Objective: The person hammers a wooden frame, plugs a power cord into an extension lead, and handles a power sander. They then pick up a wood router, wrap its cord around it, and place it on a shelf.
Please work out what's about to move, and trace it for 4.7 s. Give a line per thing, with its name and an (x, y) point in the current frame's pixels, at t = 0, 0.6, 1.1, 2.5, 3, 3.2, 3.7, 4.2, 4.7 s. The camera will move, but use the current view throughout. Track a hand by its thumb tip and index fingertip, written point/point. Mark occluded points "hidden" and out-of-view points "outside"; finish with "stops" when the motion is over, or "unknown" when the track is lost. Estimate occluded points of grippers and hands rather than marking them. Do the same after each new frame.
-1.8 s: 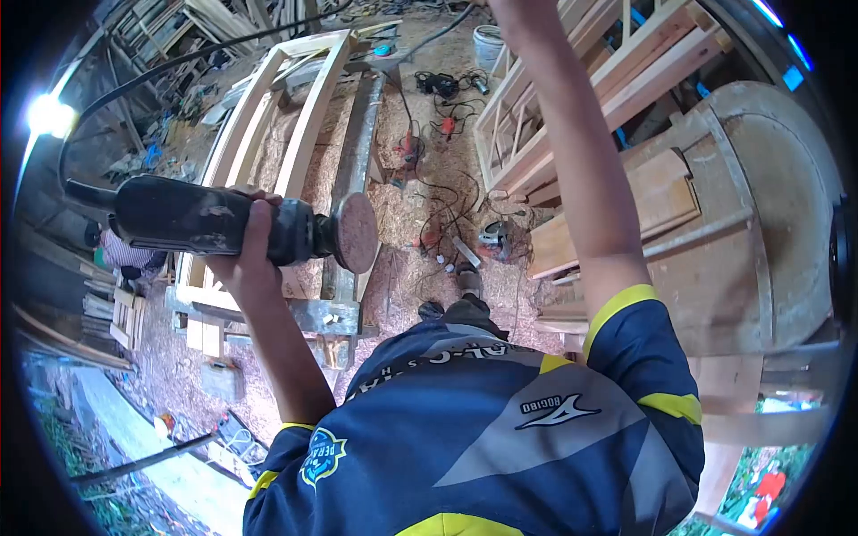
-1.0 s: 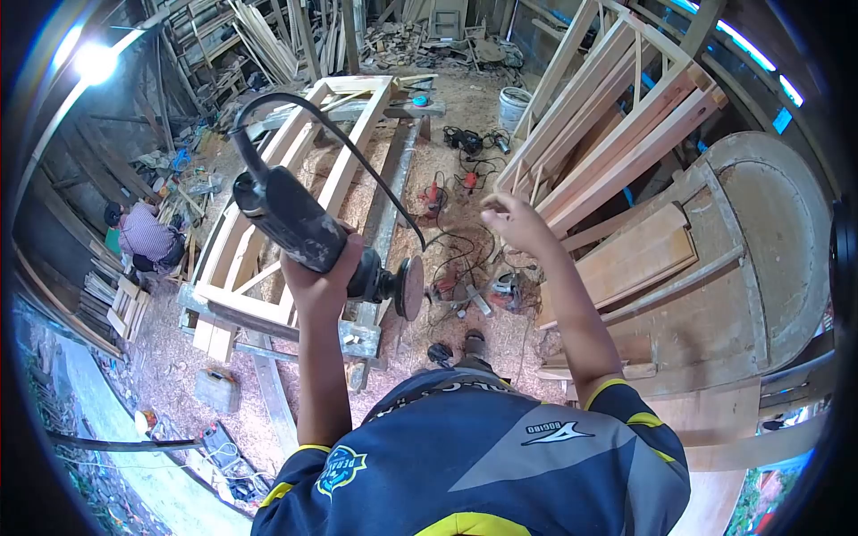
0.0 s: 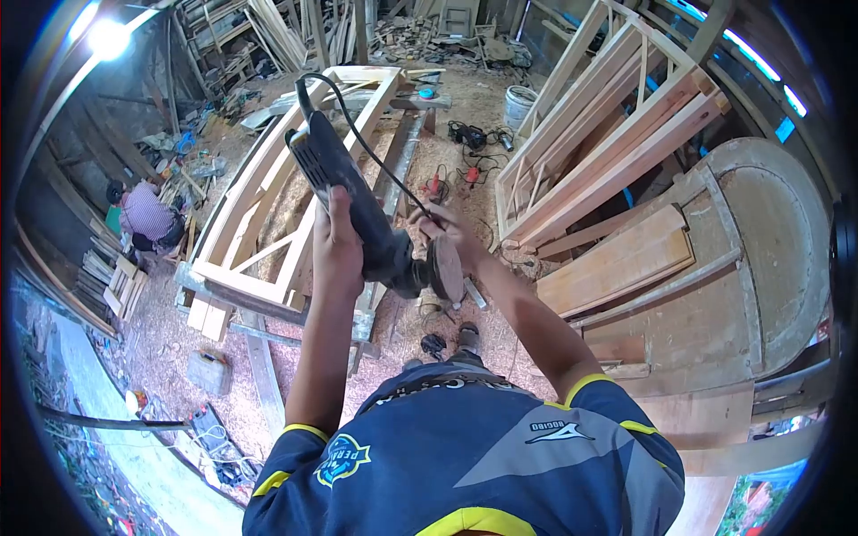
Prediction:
black corded disc sander: (359, 214) (347, 203) (343, 202) (313, 216) (314, 231) (311, 232) (360, 248) (366, 237) (383, 254)
left hand: (334, 189)/(359, 190) (322, 177)/(332, 181) (315, 177)/(327, 184) (283, 198)/(295, 197) (287, 216)/(295, 215) (288, 215)/(293, 216) (351, 227)/(352, 213) (355, 214)/(356, 193) (377, 251)/(380, 216)
right hand: (421, 225)/(412, 224) (427, 290)/(416, 268) (432, 306)/(434, 298) (443, 303)/(446, 296) (456, 269)/(459, 263) (426, 313)/(425, 304) (423, 269)/(425, 255) (429, 208)/(435, 185) (436, 130)/(449, 126)

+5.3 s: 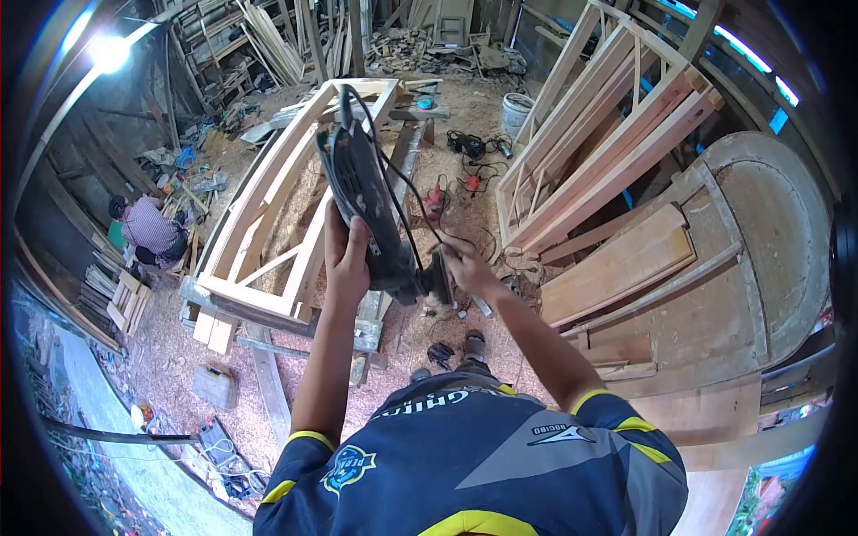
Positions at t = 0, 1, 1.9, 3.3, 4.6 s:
black corded disc sander: (374, 221) (362, 213) (422, 258) (378, 218) (352, 244)
left hand: (357, 217)/(349, 185) (352, 204)/(343, 192) (410, 256)/(402, 225) (345, 213)/(345, 196) (311, 243)/(317, 227)
right hand: (440, 252)/(432, 251) (461, 326)/(457, 314) (456, 159)/(462, 146) (457, 331)/(450, 314) (510, 273)/(507, 271)

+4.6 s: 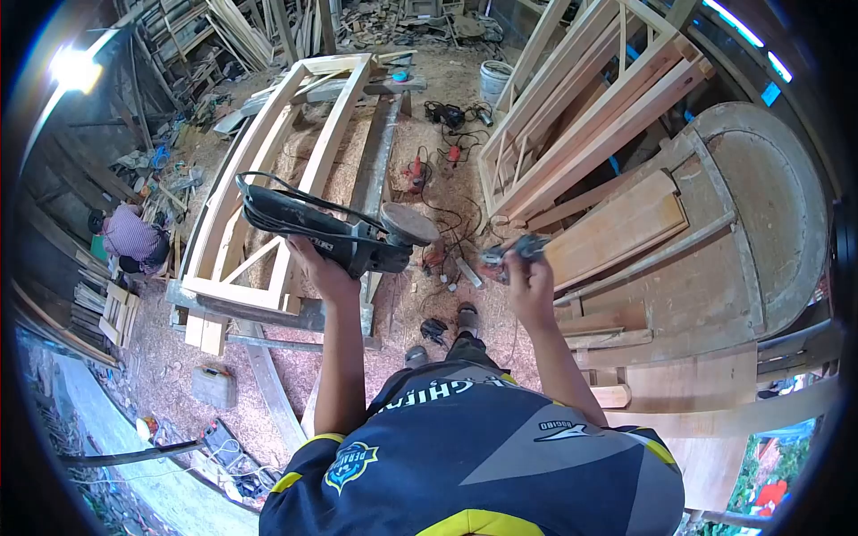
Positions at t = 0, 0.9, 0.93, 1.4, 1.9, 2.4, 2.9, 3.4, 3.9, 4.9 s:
black corded disc sander: (332, 234) (338, 244) (338, 241) (352, 257) (380, 247) (405, 245) (413, 243) (422, 251) (422, 255) (488, 228)
left hand: (288, 239)/(294, 220) (323, 261)/(315, 226) (324, 263)/(314, 227) (326, 290)/(324, 244) (360, 271)/(353, 228) (369, 259)/(378, 220) (382, 255)/(389, 216) (393, 252)/(396, 215) (391, 256)/(402, 223) (473, 218)/(465, 196)
right hand: (506, 254)/(502, 252) (398, 285)/(401, 238) (396, 283)/(398, 235) (408, 260)/(410, 226) (418, 263)/(424, 216) (449, 259)/(448, 223) (445, 254)/(445, 227) (467, 250)/(459, 239) (469, 250)/(463, 241) (507, 234)/(514, 221)

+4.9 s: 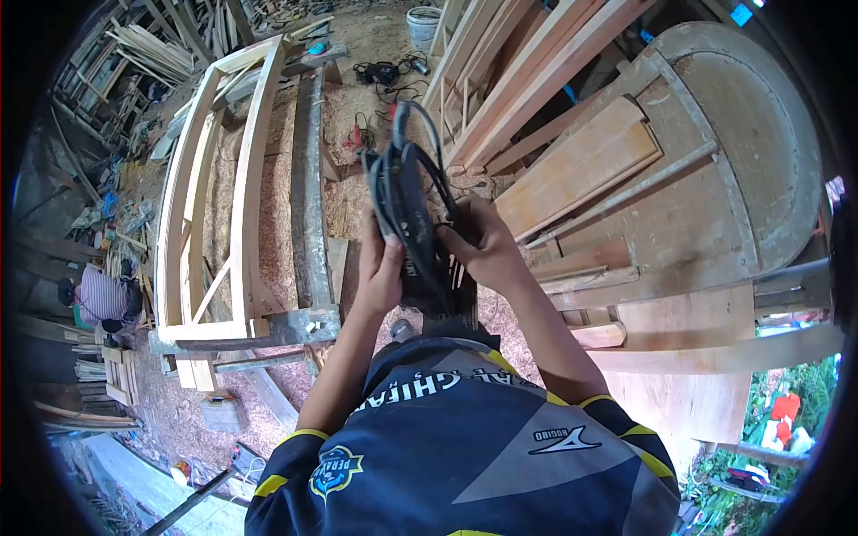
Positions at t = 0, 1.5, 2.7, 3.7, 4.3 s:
black corded disc sander: (416, 234) (409, 127) (348, 30) outside outside
left hand: (391, 232)/(380, 200) (374, 123)/(395, 123) (331, 25)/(347, 31) outside outside
right hand: (441, 235)/(448, 214) (433, 102)/(418, 113) (352, 37)/(360, 30) outside outside

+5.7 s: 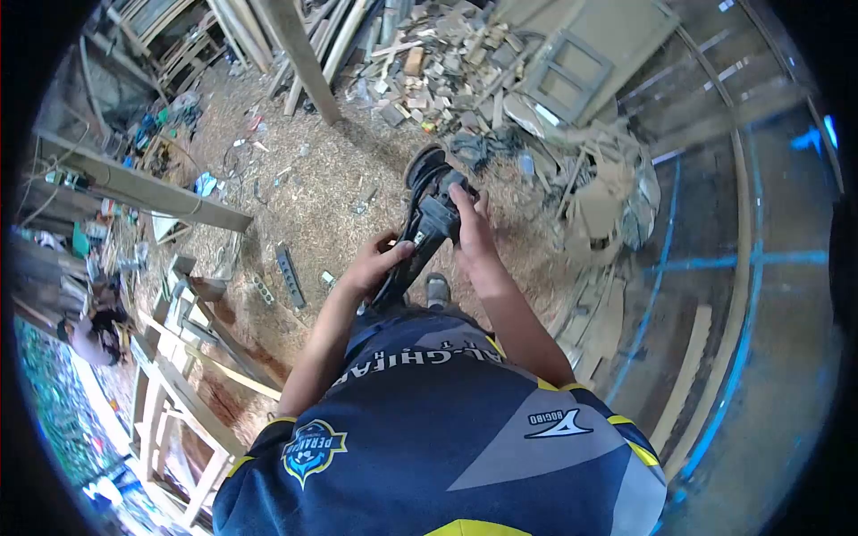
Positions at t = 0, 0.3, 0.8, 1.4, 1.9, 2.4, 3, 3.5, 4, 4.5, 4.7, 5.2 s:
black corded disc sander: (422, 230) (317, 118) (215, 48) (186, 20) (174, 14) (163, 6) outside outside outside outside outside outside
left hand: (410, 248)/(409, 241) (336, 157)/(331, 156) (229, 78)/(228, 82) (188, 39)/(192, 43) (175, 26)/(178, 28) (165, 15)/(166, 16) (166, 8)/(169, 7) (170, 2)/(173, 3) outside outside outside outside
right hand: (453, 187)/(463, 183) (338, 121)/(365, 95) (232, 66)/(250, 47) (197, 21)/(210, 16) (185, 14)/(193, 9) (175, 4)/(182, 2) outside outside outside outside stops

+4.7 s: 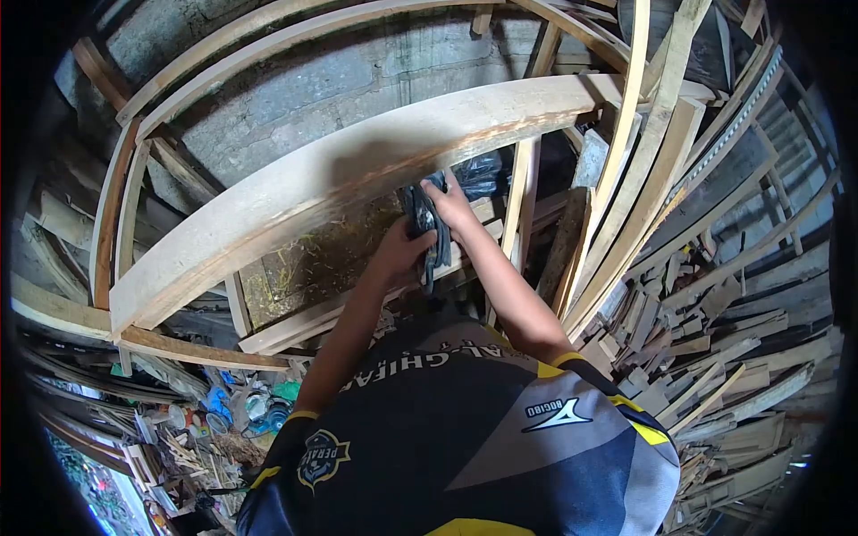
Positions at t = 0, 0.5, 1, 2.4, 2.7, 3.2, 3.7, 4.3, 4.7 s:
black corded disc sander: (428, 224) (430, 200) (438, 190) stops
left hand: (438, 234)/(435, 223) (438, 209)/(431, 199) (441, 192)/(442, 190) (439, 217)/(431, 219) (440, 218)/(427, 206) (439, 219)/(428, 202) (433, 214)/(428, 195) (386, 303)/(388, 292) (390, 390)/(395, 384)
right hand: (425, 181)/(439, 168) (427, 171)/(431, 159) (443, 189)/(447, 174) (453, 218)/(475, 191) (455, 226)/(473, 189) (460, 221)/(476, 184) (460, 222)/(469, 197) (478, 313)/(479, 293) (494, 432)/(498, 420)

